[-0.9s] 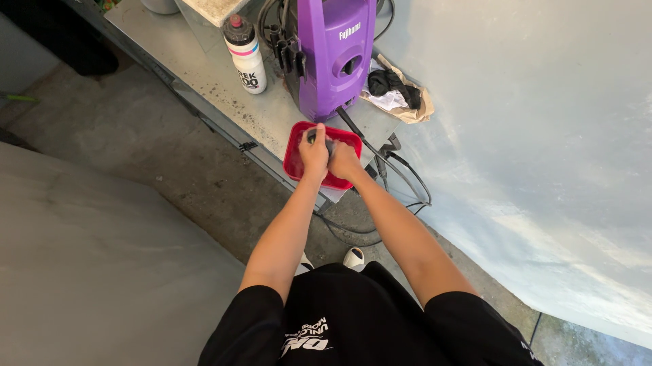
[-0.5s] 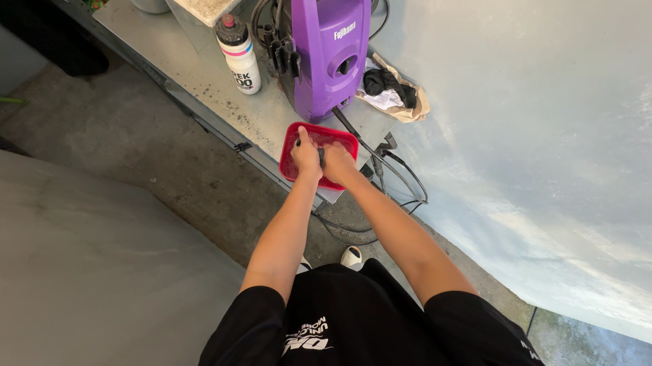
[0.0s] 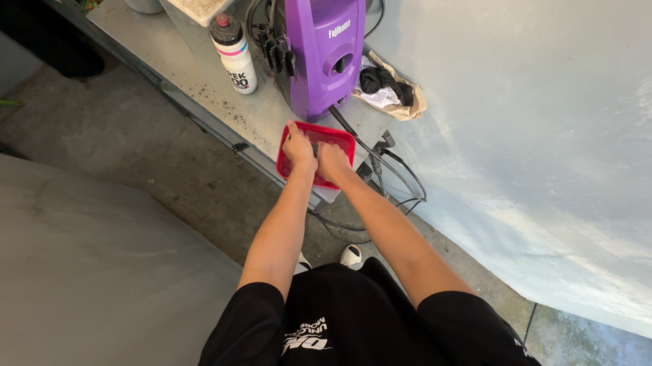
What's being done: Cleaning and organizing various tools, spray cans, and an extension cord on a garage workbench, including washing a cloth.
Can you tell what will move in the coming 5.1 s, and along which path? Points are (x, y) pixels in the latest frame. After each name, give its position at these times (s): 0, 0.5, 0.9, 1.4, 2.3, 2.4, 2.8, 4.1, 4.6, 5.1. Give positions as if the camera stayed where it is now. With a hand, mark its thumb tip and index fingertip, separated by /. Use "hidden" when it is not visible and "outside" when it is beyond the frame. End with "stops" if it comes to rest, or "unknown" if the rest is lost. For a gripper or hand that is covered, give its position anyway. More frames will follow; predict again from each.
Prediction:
red square plastic container: (316, 156) (316, 156) (316, 156) (315, 156) (279, 135) (277, 134) (274, 131) (262, 126) (213, 129) (199, 128)
gray and yellow cloth: (314, 151) (314, 152) (312, 140) (363, 123) (341, 145) (346, 135) (324, 158) (318, 150) (290, 132) (269, 159)
left hand: (288, 122)/(302, 126) (290, 125)/(302, 129) (303, 112)/(306, 113) (283, 145)/(277, 139) (250, 111)/(249, 107) (249, 111)/(248, 105) (244, 106)/(246, 99) (246, 152)/(245, 141) (198, 163)/(200, 148) (186, 161)/(187, 148)
right hand: (315, 161)/(319, 148) (315, 163)/(320, 149) (308, 160)/(316, 124) (354, 134)/(367, 120) (337, 162)/(348, 139) (336, 150)/(354, 131) (327, 169)/(332, 154) (321, 152)/(330, 133) (289, 131)/(301, 113) (281, 164)/(267, 166)

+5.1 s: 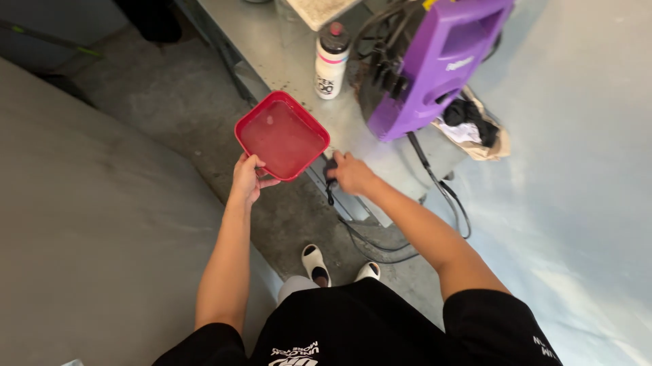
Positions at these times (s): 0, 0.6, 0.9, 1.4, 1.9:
red square plastic container: (282, 135) (319, 143) (327, 147) (326, 153) (326, 153)
gray and yellow cloth: (332, 174) (385, 214) (414, 125) (424, 79) (400, 69)
left hand: (261, 162)/(263, 149) (298, 159)/(299, 150) (306, 162)/(305, 151) (351, 128)/(336, 96) (375, 114)/(357, 73)
right hand: (343, 181)/(328, 180) (394, 208)/(390, 192) (405, 133)/(419, 114) (421, 100)/(435, 73) (399, 85)/(406, 50)

